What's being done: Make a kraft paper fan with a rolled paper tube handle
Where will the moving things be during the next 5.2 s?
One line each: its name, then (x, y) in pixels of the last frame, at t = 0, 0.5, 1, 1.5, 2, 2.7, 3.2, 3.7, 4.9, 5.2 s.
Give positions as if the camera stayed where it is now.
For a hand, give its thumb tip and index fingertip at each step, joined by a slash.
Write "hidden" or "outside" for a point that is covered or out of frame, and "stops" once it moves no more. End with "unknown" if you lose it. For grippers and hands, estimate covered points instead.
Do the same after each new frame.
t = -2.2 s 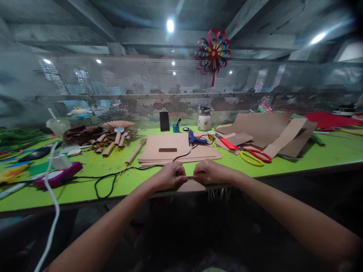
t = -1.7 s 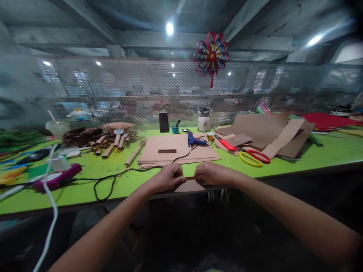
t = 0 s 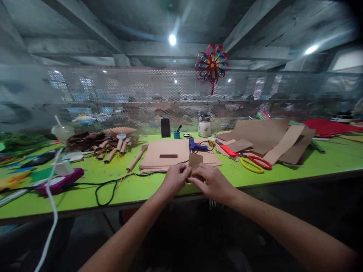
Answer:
small pleated kraft paper sheet: (195, 165) (190, 189) (188, 191) (185, 190) (183, 188) (182, 187) (182, 189) (183, 187) (192, 190) (191, 188)
left hand: (193, 168)/(190, 177) (187, 180)/(184, 186) (186, 184)/(185, 188) (182, 183)/(184, 185) (177, 182)/(180, 184) (171, 186)/(172, 192) (170, 189)/(174, 191) (187, 172)/(180, 182) (193, 181)/(189, 188) (188, 183)/(186, 187)
right hand: (191, 178)/(193, 180) (197, 179)/(193, 182) (190, 182)/(189, 185) (187, 182)/(185, 185) (191, 180)/(189, 183) (192, 182)/(193, 184) (191, 186)/(192, 184) (195, 181)/(196, 183) (194, 179)/(194, 182) (198, 178)/(197, 181)

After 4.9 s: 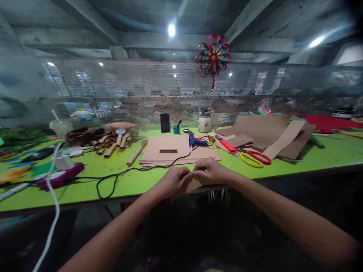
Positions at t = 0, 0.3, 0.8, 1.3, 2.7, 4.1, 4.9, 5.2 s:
small pleated kraft paper sheet: (192, 184) (191, 183) (191, 186) (193, 182) (191, 158) (192, 180) stops
left hand: (193, 175)/(189, 182) (188, 177)/(186, 181) (189, 179)/(187, 183) (191, 174)/(189, 179) (194, 161)/(191, 171) (189, 174)/(188, 177) (186, 176)/(184, 180) (181, 178)/(182, 183)
right hand: (194, 174)/(194, 176) (198, 172)/(197, 175) (194, 177)/(195, 180) (198, 173)/(198, 178) (193, 172)/(192, 174) (193, 174)/(193, 176) (196, 177)/(196, 181) (200, 178)/(199, 180)

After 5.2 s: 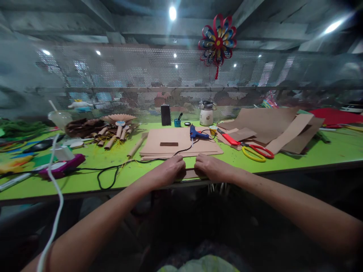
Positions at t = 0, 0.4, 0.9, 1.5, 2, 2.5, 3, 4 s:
small pleated kraft paper sheet: (190, 173) (191, 174) (192, 175) (194, 175) (195, 173) (193, 174) (192, 173) (191, 158)
left hand: (181, 170)/(182, 175) (182, 173)/(186, 175) (183, 171)/(187, 172) (191, 168)/(187, 172) (192, 165)/(189, 169) (190, 169)/(187, 177) (186, 168)/(187, 171) (183, 154)/(180, 157)
right hand: (200, 171)/(199, 173) (203, 172)/(199, 173) (201, 175)/(201, 176) (203, 173)/(198, 173) (196, 166)/(197, 169) (196, 168)/(195, 171) (198, 167)/(196, 169) (200, 158)/(201, 163)

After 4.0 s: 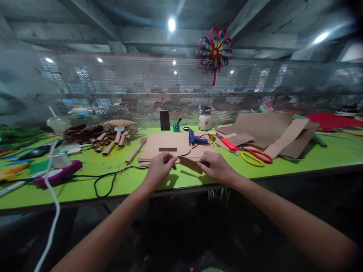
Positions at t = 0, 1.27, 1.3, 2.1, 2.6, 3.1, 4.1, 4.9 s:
small pleated kraft paper sheet: (191, 164) (190, 183) (190, 183) (190, 179) (188, 179) (189, 178) (193, 180) (194, 175)
left hand: (182, 160)/(179, 163) (187, 177)/(187, 180) (187, 177)/(187, 180) (186, 174)/(188, 176) (181, 174)/(182, 179) (178, 175)/(179, 180) (190, 173)/(186, 176) (193, 174)/(188, 176)
right hand: (199, 164)/(200, 168) (191, 177)/(191, 179) (191, 177)/(190, 179) (192, 174)/(191, 175) (195, 173)/(195, 176) (201, 173)/(199, 176) (202, 178)/(201, 180) (196, 177)/(192, 177)

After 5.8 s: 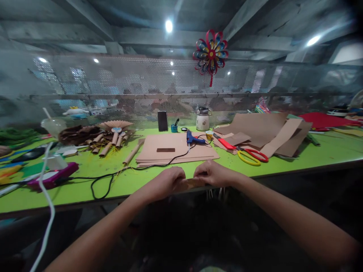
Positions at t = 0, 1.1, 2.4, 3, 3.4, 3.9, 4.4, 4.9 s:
small pleated kraft paper sheet: (192, 183) (188, 163) (189, 180) (187, 179) (186, 180) (185, 179) (190, 181) (192, 183)
left hand: (182, 181)/(182, 184) (189, 162)/(186, 168) (186, 176)/(186, 178) (180, 176)/(179, 180) (176, 180)/(178, 184) (183, 168)/(185, 174) (193, 175)/(184, 186) (191, 181)/(190, 186)
right hand: (198, 179)/(197, 183) (195, 168)/(196, 171) (191, 175)/(191, 179) (196, 174)/(194, 179) (203, 179)/(197, 181) (199, 176)/(195, 180) (198, 177)/(196, 180) (195, 180)/(194, 182)

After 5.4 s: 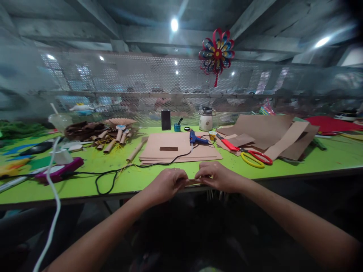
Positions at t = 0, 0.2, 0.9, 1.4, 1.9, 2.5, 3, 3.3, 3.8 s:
small pleated kraft paper sheet: (193, 182) (193, 181) (193, 177) (192, 178) (187, 164) (193, 176) stops
left hand: (186, 181)/(185, 185) (188, 181)/(187, 185) (186, 175)/(185, 179) (185, 176)/(182, 179) (193, 164)/(189, 174) (192, 176)/(187, 181) (191, 175)/(191, 177) (191, 174)/(189, 178) (187, 175)/(188, 178)
right hand: (199, 179)/(195, 182) (197, 178)/(195, 183) (201, 173)/(203, 177) (203, 175)/(204, 178) (195, 170)/(196, 174) (197, 172)/(195, 175) (195, 175)/(193, 177) (194, 174)/(193, 178) (199, 174)/(198, 177)

